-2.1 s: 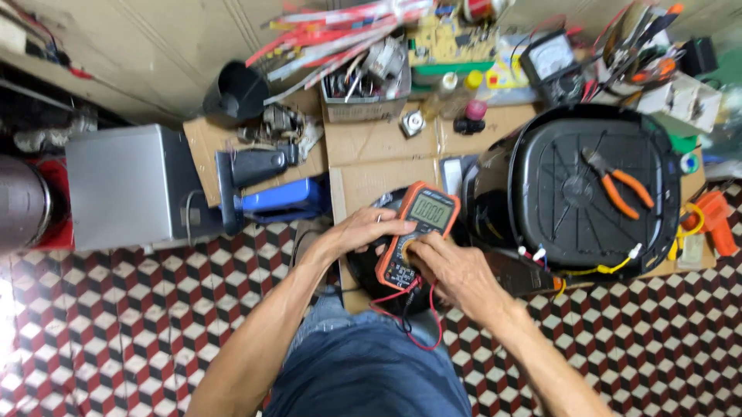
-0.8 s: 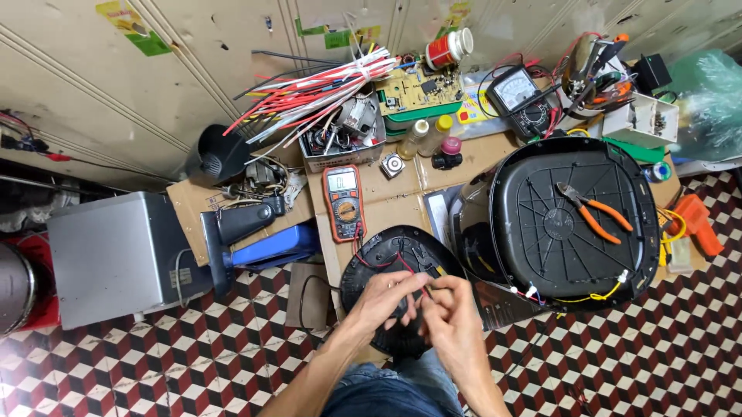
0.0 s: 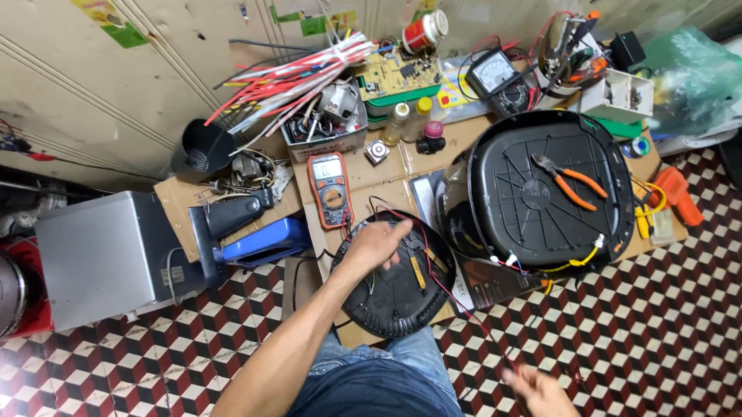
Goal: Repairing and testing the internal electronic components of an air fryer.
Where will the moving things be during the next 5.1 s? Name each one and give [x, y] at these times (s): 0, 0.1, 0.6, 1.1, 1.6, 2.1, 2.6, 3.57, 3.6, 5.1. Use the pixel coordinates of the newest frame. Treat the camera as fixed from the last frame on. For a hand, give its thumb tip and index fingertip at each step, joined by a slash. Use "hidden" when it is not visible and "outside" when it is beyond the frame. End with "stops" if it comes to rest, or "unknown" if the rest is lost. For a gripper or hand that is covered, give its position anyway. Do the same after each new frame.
red test probe: [514, 373] [514, 408] [443, 322] [422, 331] [433, 311] [418, 292] [400, 307] [390, 335] [390, 335] [387, 302]
black test probe: [418, 291] [418, 293] [420, 306] [398, 318] [421, 300] [406, 287] [381, 311] [370, 337] [369, 337] [360, 356]
black power plug with cord: hidden hidden hidden hidden [366, 285] [356, 292] [353, 326] [348, 351] [347, 351] [333, 366]
left hand: [406, 219]/[395, 249] [417, 258]/[402, 276] [414, 317]/[420, 302] [406, 319]/[407, 320] [390, 294]/[380, 264] [363, 297]/[375, 272] [361, 335]/[360, 316] [352, 363]/[352, 342] [351, 362]/[352, 341] [341, 373]/[335, 362]
right hand: [509, 372]/[510, 381] [506, 338]/[496, 349] [487, 290]/[478, 293] [450, 335]/[476, 304] [411, 308]/[407, 303] [407, 295]/[401, 298] [386, 316]/[382, 318] [375, 342]/[371, 340] [374, 342]/[370, 340] [375, 290]/[374, 286]

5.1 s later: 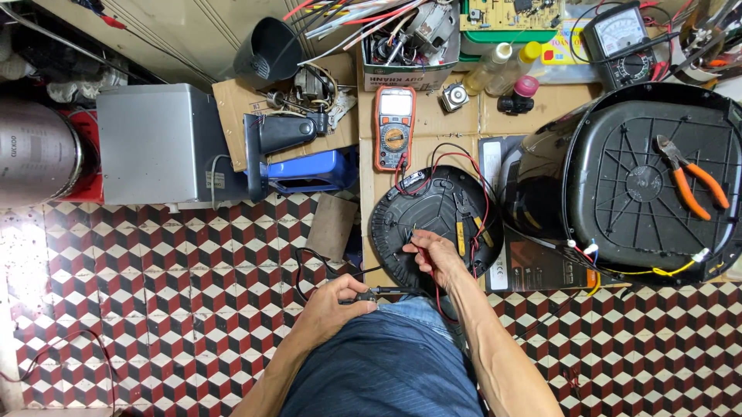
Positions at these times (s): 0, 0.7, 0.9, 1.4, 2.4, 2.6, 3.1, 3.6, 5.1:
red test probe: [423, 253] [422, 246] [423, 246] [426, 246] [425, 236] [426, 238] [429, 235] [422, 271] [425, 251]
black test probe: [394, 294] [393, 282] [393, 281] [395, 279] [396, 282] [396, 284] [401, 279] [402, 271] [396, 294]
black power plug with cord: [365, 297] [370, 284] [370, 281] [370, 281] [369, 284] [369, 285] [373, 280] [377, 273] [361, 290]
left hand: [373, 305]/[367, 294] [377, 292]/[371, 283] [377, 289]/[372, 281] [376, 289]/[372, 276] [378, 294]/[373, 281] [377, 296]/[374, 288] [381, 291]/[377, 276] [383, 282]/[382, 270] [372, 286]/[373, 290]
right hand: [415, 238]/[413, 233] [414, 237]/[411, 229] [416, 234]/[412, 225] [421, 234]/[418, 227] [414, 233]/[408, 230] [416, 235]/[408, 232] [419, 231]/[409, 228] [407, 280]/[406, 282] [421, 239]/[414, 237]

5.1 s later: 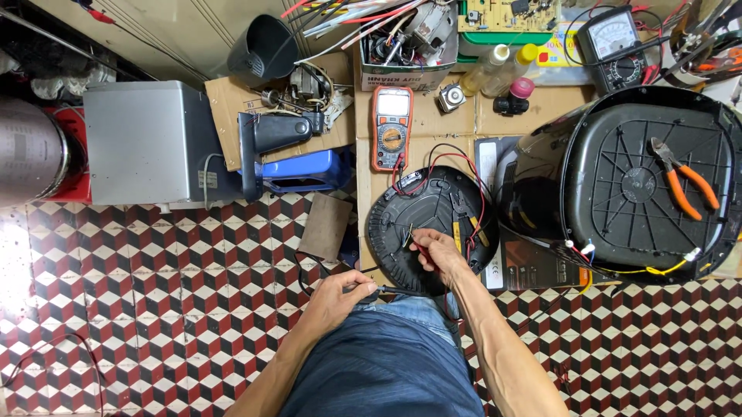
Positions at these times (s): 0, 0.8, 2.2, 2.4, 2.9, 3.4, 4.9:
red test probe: [423, 250] [420, 247] [545, 343] [573, 334] hidden hidden hidden
black test probe: [397, 293] [396, 293] [567, 321] [591, 324] hidden hidden hidden
black power plug with cord: [362, 290] [362, 287] [356, 146] [330, 115] hidden hidden hidden
yellow wire with white connector: [663, 271] [663, 271] [663, 271] [663, 271] [663, 271] [663, 271] [682, 258]
left hand: [373, 285]/[373, 289] [372, 286]/[371, 289] [360, 160]/[347, 136] [341, 122]/[318, 112] [401, 193]/[380, 178] [400, 282]/[396, 274] [571, 234]/[565, 226]
right hand: [419, 238]/[412, 236] [417, 236]/[409, 232] [561, 319]/[546, 328] [603, 317]/[585, 322] [621, 228]/[616, 224] [691, 227]/[673, 224] [712, 248]/[702, 243]

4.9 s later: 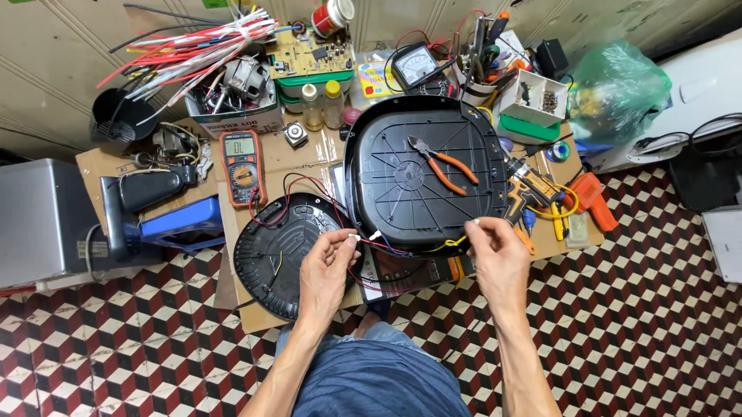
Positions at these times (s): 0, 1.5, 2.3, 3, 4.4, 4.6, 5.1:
yellow wire with white connector: [454, 242] [436, 248] [441, 243] [448, 242] [436, 240] stops
left hand: [351, 241]/[355, 235] [434, 255]/[427, 253] [442, 257]/[437, 248] [447, 255]/[445, 246] [430, 244]/[410, 228] [430, 244]/[411, 230] [437, 249]/[414, 234]
right hand: [468, 228]/[469, 225] [444, 250]/[441, 238] [453, 251]/[442, 241] [457, 247]/[444, 231] [454, 246]/[452, 237] stops

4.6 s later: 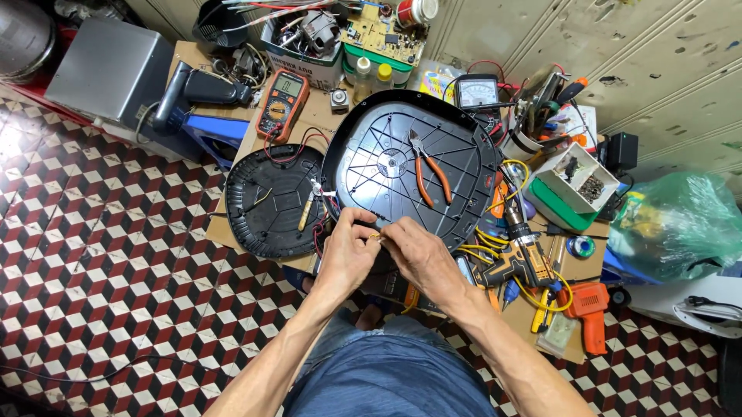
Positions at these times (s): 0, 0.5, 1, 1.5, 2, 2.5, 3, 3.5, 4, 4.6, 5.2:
yellow wire with white connector: [379, 237] [375, 240] [377, 237] [375, 238] [386, 240] [391, 238] [390, 239] [392, 234] [391, 238] [394, 246] [397, 258]
left hand: [375, 240]/[368, 219] [374, 245]/[364, 220] [372, 240]/[358, 220] [370, 240]/[367, 223] [372, 244]/[382, 230] [388, 245]/[387, 232] [390, 251]/[383, 243] [393, 241]/[387, 233] [387, 245]/[377, 240] [386, 263]/[394, 241] [392, 264]/[383, 260]
right hand: [386, 247]/[384, 234] [387, 246]/[386, 233] [389, 248]/[384, 229] [381, 248]/[378, 230] [398, 241]/[400, 229] [399, 235]/[403, 226] [399, 236]/[405, 227] [400, 230]/[405, 227] [400, 231]/[407, 226] [392, 276]/[391, 257] [459, 300]/[456, 293]

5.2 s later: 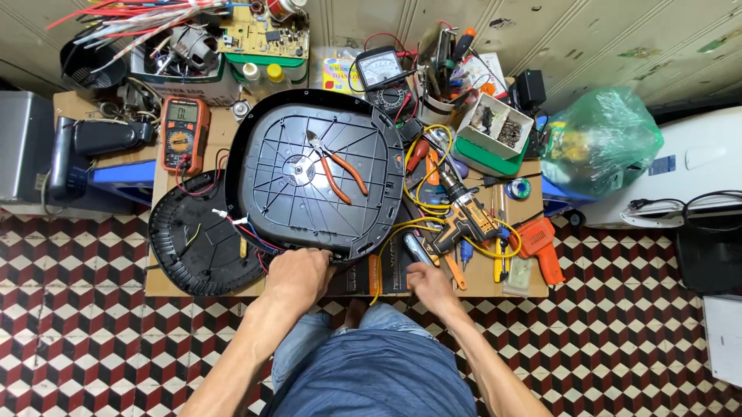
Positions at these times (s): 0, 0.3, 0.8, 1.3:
left hand: [329, 267]/[320, 266] [319, 256]/[318, 237] [387, 247]/[380, 198] [379, 274]/[376, 240]
right hand: [414, 275]/[411, 269] [441, 262]/[435, 265] [491, 223]/[489, 228] [439, 220]/[448, 223]

